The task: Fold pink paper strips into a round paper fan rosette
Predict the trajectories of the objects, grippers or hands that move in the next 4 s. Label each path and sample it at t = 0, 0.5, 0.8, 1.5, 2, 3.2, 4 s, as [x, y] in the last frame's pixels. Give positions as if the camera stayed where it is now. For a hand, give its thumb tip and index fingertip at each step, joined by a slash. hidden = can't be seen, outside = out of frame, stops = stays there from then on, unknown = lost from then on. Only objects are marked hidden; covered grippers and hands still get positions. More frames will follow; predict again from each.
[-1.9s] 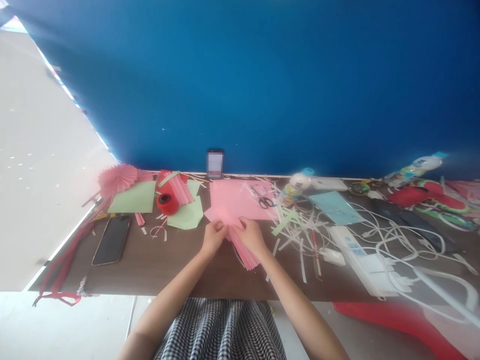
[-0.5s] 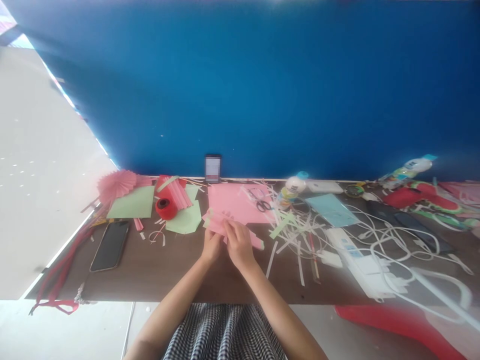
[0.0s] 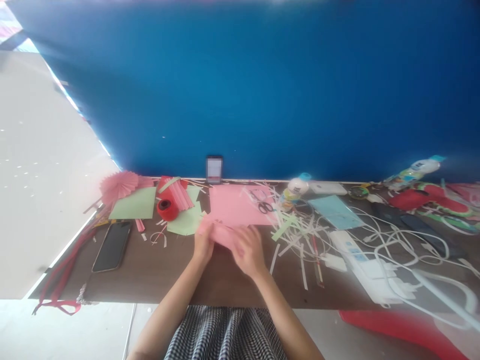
left hand: [212, 223]/[212, 215] [208, 221]/[209, 216] [206, 222]/[205, 218] [206, 223]/[204, 222] [206, 224]/[204, 218] [204, 228]/[202, 226] [206, 229]/[208, 225]
right hand: [233, 240]/[228, 231] [248, 240]/[251, 226] [252, 235]/[255, 226] [250, 238]/[249, 232] [251, 235]/[250, 234] [253, 237]/[254, 231] [254, 233]/[257, 234]

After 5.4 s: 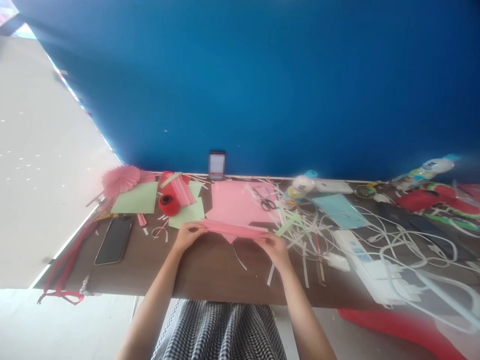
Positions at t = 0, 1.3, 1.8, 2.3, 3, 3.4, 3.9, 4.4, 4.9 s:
left hand: [207, 231]/[207, 229] [208, 228]/[209, 224] [205, 227]/[206, 222] [205, 227]/[206, 224] [203, 226]/[203, 225] [201, 224]/[197, 223] [202, 223]/[198, 222] [203, 224]/[204, 224] [203, 223]/[205, 223]
right hand: [257, 239]/[256, 235] [260, 234]/[260, 231] [260, 235]/[260, 231] [260, 237]/[260, 234] [258, 235]/[262, 233] [255, 235]/[257, 229] [256, 233]/[260, 231] [258, 232]/[258, 230] [250, 233]/[252, 218]

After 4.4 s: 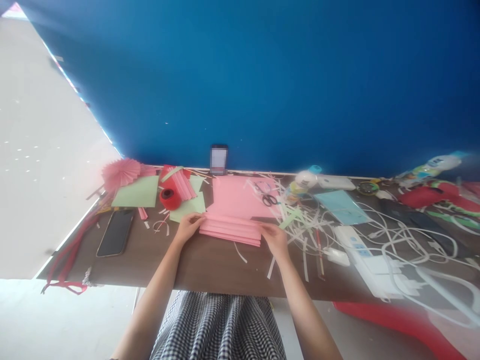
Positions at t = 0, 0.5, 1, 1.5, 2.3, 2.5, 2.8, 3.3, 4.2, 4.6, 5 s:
pleated pink paper: [231, 229] [230, 229] [228, 231] [230, 232] [229, 232] [228, 231] [230, 234] [227, 235] [230, 243] [231, 244] [231, 238]
left hand: [204, 218]/[205, 218] [205, 218]/[206, 217] [204, 217]/[207, 216] [204, 216]/[206, 216] [203, 217]/[204, 215] [205, 217]/[205, 216] [207, 219]/[208, 217] [206, 217]/[206, 216] [213, 223]/[213, 215] stops
right hand: [259, 226]/[259, 224] [252, 227]/[254, 213] [251, 227]/[247, 226] [252, 225]/[250, 223] [254, 224]/[251, 224] [252, 225]/[250, 223] [246, 226]/[245, 226] [246, 229]/[243, 228] [227, 224]/[225, 226] [229, 226]/[223, 228] [224, 225]/[221, 228]

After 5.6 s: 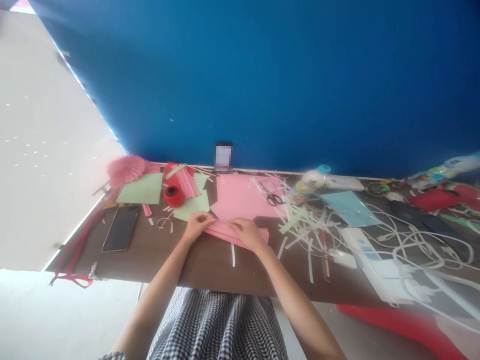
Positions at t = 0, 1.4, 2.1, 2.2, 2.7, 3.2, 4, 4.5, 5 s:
right hand: [231, 223]/[226, 225] [236, 229]/[227, 224] [238, 229]/[231, 222] [245, 224]/[245, 214] [251, 224]/[252, 225] [254, 225]/[253, 225] [254, 230]/[251, 228] [256, 223]/[254, 222] [255, 225]/[255, 225]

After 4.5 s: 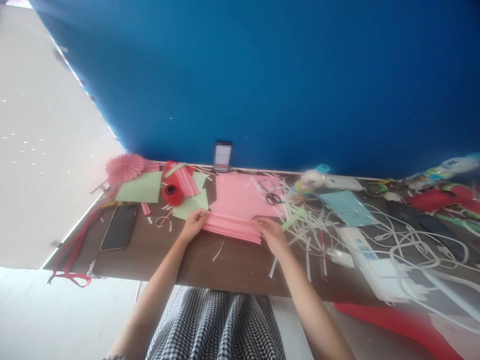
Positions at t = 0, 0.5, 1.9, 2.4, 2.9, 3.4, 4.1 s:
right hand: [255, 222]/[253, 221] [254, 224]/[254, 224] [256, 229]/[254, 226] [257, 228]/[256, 227] [261, 229]/[260, 227] [262, 230]/[261, 227] [263, 234]/[261, 225]

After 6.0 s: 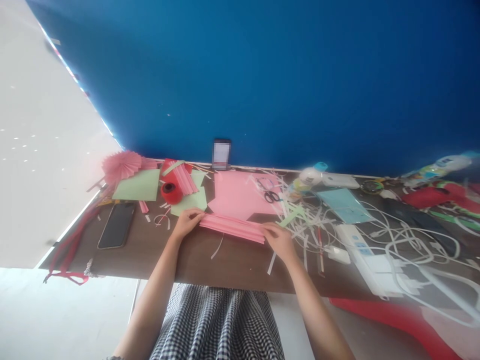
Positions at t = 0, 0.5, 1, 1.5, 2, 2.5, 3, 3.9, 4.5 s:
left hand: [204, 215]/[206, 217] [210, 218]/[209, 214] [210, 217]/[211, 213] [216, 226]/[213, 207] [219, 227]/[217, 209] [219, 229]/[216, 211] [219, 226]/[214, 210] [218, 229]/[223, 228] [220, 229]/[223, 232]
right hand: [263, 228]/[259, 228] [258, 228]/[257, 228] [232, 223]/[232, 226] [231, 222]/[228, 223] [228, 224]/[225, 225] [222, 222]/[223, 225] [223, 223]/[220, 226] [231, 229]/[230, 232] [243, 236]/[239, 236]

